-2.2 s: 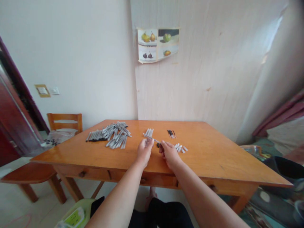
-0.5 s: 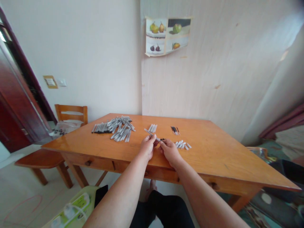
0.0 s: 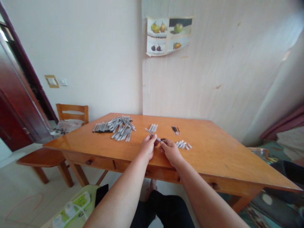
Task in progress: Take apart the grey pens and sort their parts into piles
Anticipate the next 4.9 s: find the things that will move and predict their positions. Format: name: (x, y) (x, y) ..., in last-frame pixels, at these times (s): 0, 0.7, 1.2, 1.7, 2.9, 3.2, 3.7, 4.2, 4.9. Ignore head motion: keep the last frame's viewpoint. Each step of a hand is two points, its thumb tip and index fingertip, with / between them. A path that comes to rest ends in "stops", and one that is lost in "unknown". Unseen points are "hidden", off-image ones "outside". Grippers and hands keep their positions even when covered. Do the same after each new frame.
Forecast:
small black pen end plug: hidden hidden hidden hidden hidden hidden (162, 142) (171, 137) (164, 140)
right hand: (160, 142)/(161, 145) (160, 142)/(161, 145) (160, 143)/(161, 145) (160, 142)/(161, 145) (160, 143)/(161, 145) (162, 143)/(163, 144) (161, 143)/(163, 144) (170, 137)/(171, 138) (166, 139)/(165, 140)

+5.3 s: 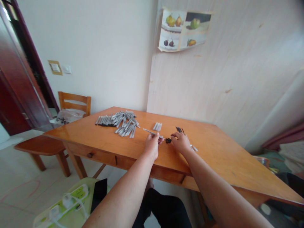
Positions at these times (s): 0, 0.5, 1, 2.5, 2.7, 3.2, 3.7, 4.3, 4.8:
grey pen barrel: (153, 134) (154, 133) (150, 133) (154, 132) (154, 132) (155, 131) (154, 126) stops
black ink refill: hidden (161, 137) (169, 139) (184, 132) stops
left hand: (159, 132)/(158, 136) (160, 132)/(158, 135) (157, 132)/(156, 134) (161, 133)/(159, 135) (161, 132)/(158, 135) (162, 134)/(159, 134) (158, 132)/(155, 131) (152, 127)/(151, 127) (150, 127)/(150, 128)
right hand: (173, 137)/(171, 137) (165, 139)/(165, 141) (179, 141)/(178, 142) (186, 134)/(187, 136) (186, 134)/(187, 137) (196, 137)/(195, 141) stops

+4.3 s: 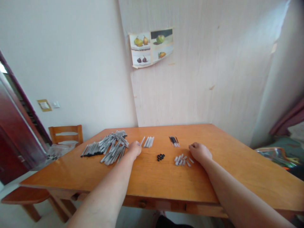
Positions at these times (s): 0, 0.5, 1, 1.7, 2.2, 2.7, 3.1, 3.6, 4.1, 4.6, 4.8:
grey pen: hidden hidden hidden hidden hidden hidden (131, 152) (133, 150) (134, 148) (142, 150) (146, 151)
left hand: (142, 145)/(141, 145) (142, 144)/(142, 146) (142, 144)/(144, 144) (134, 146)/(136, 144) (135, 151)/(135, 149) (139, 152)/(136, 153) (143, 156)/(142, 157) (137, 153)/(134, 154) (137, 153)/(136, 157) (146, 154)/(147, 154) (150, 157)/(152, 156)
right hand: (190, 146)/(191, 150) (190, 146)/(191, 150) (190, 146)/(191, 150) (190, 146)/(191, 150) (190, 146)/(191, 150) (190, 146)/(192, 150) (190, 147)/(192, 150) (191, 146)/(192, 150) (192, 144)/(192, 147) (174, 148)/(175, 153) (157, 160)/(160, 168)

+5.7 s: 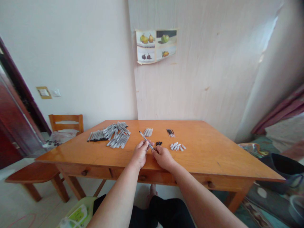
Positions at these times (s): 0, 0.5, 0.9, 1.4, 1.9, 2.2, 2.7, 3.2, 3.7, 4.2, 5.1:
grey pen: (147, 141) (147, 140) (147, 140) (140, 139) (141, 139) (141, 139) (141, 139) (143, 138) (154, 142) (161, 141) (153, 142)
translucent pen cap: (153, 149) (154, 149) (154, 148) (158, 148) (181, 144) (181, 145) hidden hidden hidden hidden hidden
small black pen end plug: (140, 132) (140, 132) (141, 132) (133, 133) (134, 133) (134, 132) (134, 132) (138, 131) (161, 138) hidden hidden
left hand: (149, 141)/(149, 142) (150, 139)/(149, 142) (149, 138)/(149, 141) (144, 138)/(143, 142) (145, 138)/(144, 141) (145, 138)/(144, 141) (146, 139)/(144, 142) (147, 140)/(146, 140) (154, 144)/(156, 142) (158, 144)/(156, 139) (153, 142)/(154, 142)
right hand: (153, 151)/(154, 155) (153, 150)/(154, 154) (154, 150)/(155, 153) (158, 148)/(158, 152) (181, 143)/(181, 144) (181, 144)/(181, 145) (181, 145)/(181, 146) (184, 142)/(183, 141) (168, 143)/(169, 150) (171, 143)/(168, 149) (160, 146)/(159, 152)

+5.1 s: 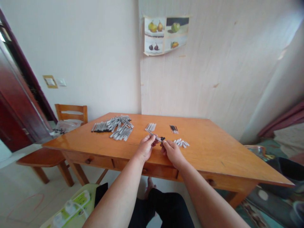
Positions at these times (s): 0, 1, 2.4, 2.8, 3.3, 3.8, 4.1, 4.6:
right hand: (163, 141)/(162, 147) (160, 145)/(161, 147) (160, 147)/(160, 148) (161, 146)/(159, 149) stops

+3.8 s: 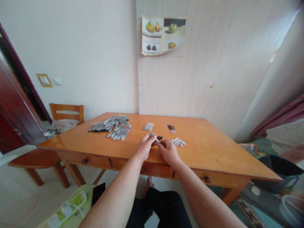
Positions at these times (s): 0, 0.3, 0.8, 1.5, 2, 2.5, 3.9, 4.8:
grey pen: (153, 134) (152, 135) (153, 135) (147, 135) (144, 135) stops
small black pen end plug: (159, 142) (158, 143) (159, 143) (159, 144) (166, 136) (164, 139) hidden hidden
black ink refill: hidden hidden hidden hidden hidden hidden (153, 138) (180, 134)
left hand: (157, 136)/(156, 138) (157, 136)/(155, 139) (157, 137)/(156, 136) (153, 134)/(152, 137) (149, 132)/(149, 136) stops
right hand: (159, 144)/(160, 146) (159, 145)/(160, 146) (160, 145)/(161, 146) (159, 145)/(160, 147) (167, 137)/(167, 139) (164, 139)/(165, 140) (160, 141)/(161, 143) (185, 137)/(184, 140)

